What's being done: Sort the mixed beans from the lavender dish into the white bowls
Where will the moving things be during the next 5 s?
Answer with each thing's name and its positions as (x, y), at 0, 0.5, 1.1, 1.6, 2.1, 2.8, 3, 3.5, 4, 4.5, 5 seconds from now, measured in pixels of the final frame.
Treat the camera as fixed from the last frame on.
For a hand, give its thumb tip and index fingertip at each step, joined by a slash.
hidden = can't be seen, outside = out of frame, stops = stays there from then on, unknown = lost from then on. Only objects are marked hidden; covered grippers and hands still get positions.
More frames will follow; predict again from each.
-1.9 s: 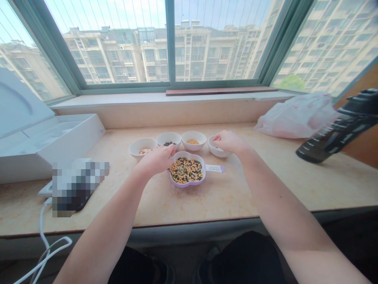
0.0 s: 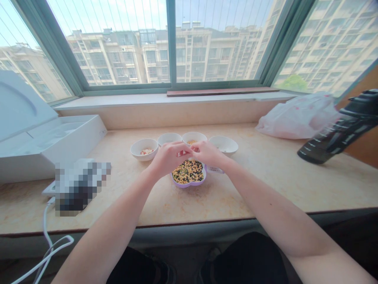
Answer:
yellow soybean: hidden hidden hidden hidden hidden hidden hidden (179, 166) (193, 134) (193, 135) (197, 136)
left hand: (191, 154)/(191, 156) (187, 146)/(186, 147) (154, 124)/(159, 130) (149, 146)/(148, 151) (159, 143)/(161, 145) (168, 147)/(169, 150) (168, 147)/(170, 151) (170, 147)/(172, 151) (178, 154)/(180, 157) (178, 154)/(180, 159) (180, 158)/(181, 161)
right hand: (189, 154)/(190, 158) (189, 154)/(190, 158) (189, 154)/(191, 159) (185, 160)/(183, 163) (178, 171)/(175, 175) (181, 168)/(178, 174) (181, 169)/(179, 175) (179, 166)/(181, 171) (191, 132)/(192, 143) (190, 133)/(195, 144) (197, 136)/(198, 139)

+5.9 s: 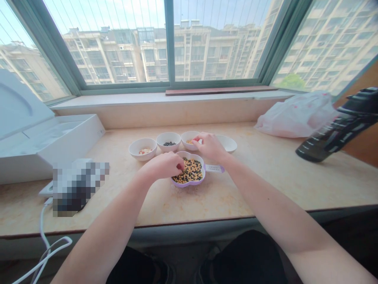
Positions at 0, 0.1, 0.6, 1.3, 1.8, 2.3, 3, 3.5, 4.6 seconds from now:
black bean: hidden hidden (183, 171) (180, 156) (177, 145) (181, 141) (178, 137) (182, 141) (171, 141)
left hand: (177, 171)/(182, 176) (177, 172)/(183, 178) (178, 172)/(180, 176) (182, 160)/(178, 151) (181, 145)/(170, 141) (184, 143)/(179, 142) (178, 139)/(178, 139) (184, 144)/(182, 146) (171, 139)/(171, 141)
right hand: (193, 142)/(191, 144) (192, 143)/(190, 145) (191, 144)/(190, 146) (187, 145)/(187, 148) (177, 150)/(175, 144) (182, 144)/(180, 145) (188, 140)/(186, 138) (185, 150)/(183, 152) (185, 150)/(185, 153)

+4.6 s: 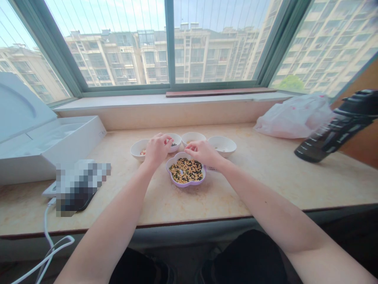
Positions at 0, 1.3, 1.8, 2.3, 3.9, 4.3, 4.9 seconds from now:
yellow soybean: hidden (182, 165) (181, 154) (191, 138) hidden hidden hidden
yellow soybean: hidden hidden hidden hidden hidden (188, 170) (186, 161)
left hand: (172, 140)/(173, 142) (181, 159)/(182, 162) (180, 156)/(180, 160) (183, 160)/(183, 164) (186, 171)/(186, 175) (185, 173)/(182, 177) (184, 161)/(185, 165)
right hand: (186, 151)/(186, 154) (185, 169)/(182, 174) (182, 156)/(181, 157) (191, 137)/(192, 138) (199, 142)/(196, 142) (192, 143)/(190, 146) (191, 144)/(188, 147)

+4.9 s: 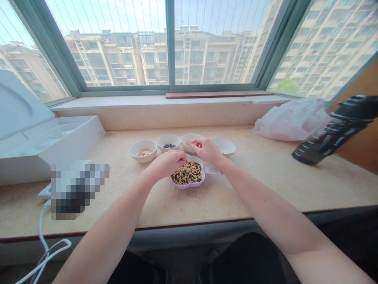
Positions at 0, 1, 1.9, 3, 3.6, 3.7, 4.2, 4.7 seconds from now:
yellow soybean: (185, 162) (170, 134) (185, 144) hidden hidden hidden hidden hidden
yellow soybean: hidden hidden hidden (189, 177) (191, 166) (189, 158) (165, 130) (160, 130)
left hand: (184, 162)/(184, 166) (172, 134)/(169, 137) (184, 144)/(185, 147) (187, 177)/(185, 180) (189, 167)/(188, 171) (188, 160)/(188, 163) (168, 129)/(166, 132) (162, 125)/(170, 136)
right hand: (190, 145)/(187, 148) (188, 146)/(187, 148) (185, 145)/(187, 152) (198, 140)/(196, 142) (189, 146)/(188, 149) (189, 146)/(187, 149) (186, 148)/(186, 151) (187, 149)/(186, 152)

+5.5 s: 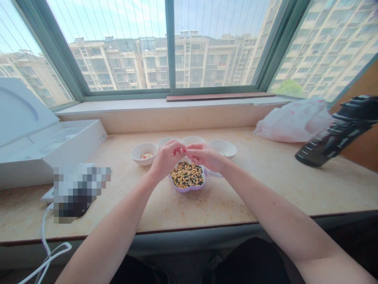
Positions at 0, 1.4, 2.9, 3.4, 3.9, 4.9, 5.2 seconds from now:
black bean: hidden hidden (192, 178) (191, 165) (177, 142) (177, 140) (176, 139)
right hand: (185, 153)/(186, 157) (193, 146)/(189, 147) (189, 150)/(186, 150) (189, 150)/(186, 151) (188, 152)/(185, 152) (188, 152)/(185, 152) (187, 153)/(185, 155)

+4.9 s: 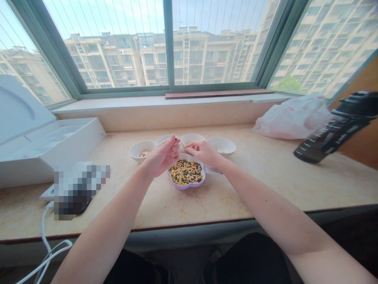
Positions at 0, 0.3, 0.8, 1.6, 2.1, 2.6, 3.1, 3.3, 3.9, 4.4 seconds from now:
small bean: hidden hidden hidden hidden (183, 173) (182, 167) (185, 147) (186, 143) (189, 140) (192, 139)
left hand: (178, 135)/(177, 146) (175, 136)/(173, 141) (169, 143)/(169, 140) (182, 164)/(184, 169) (176, 156)/(178, 162) (175, 153)/(176, 159) (176, 153)/(176, 159) (176, 154)/(177, 159) (178, 156)/(177, 161) (178, 156)/(178, 162)
right hand: (187, 150)/(184, 150) (187, 151)/(185, 153) (187, 153)/(186, 158) (187, 161)/(185, 164) (185, 174)/(184, 177) (184, 168)/(181, 171) (183, 148)/(185, 149) (186, 143)/(188, 144) (186, 139)/(188, 147) (190, 137)/(191, 145)

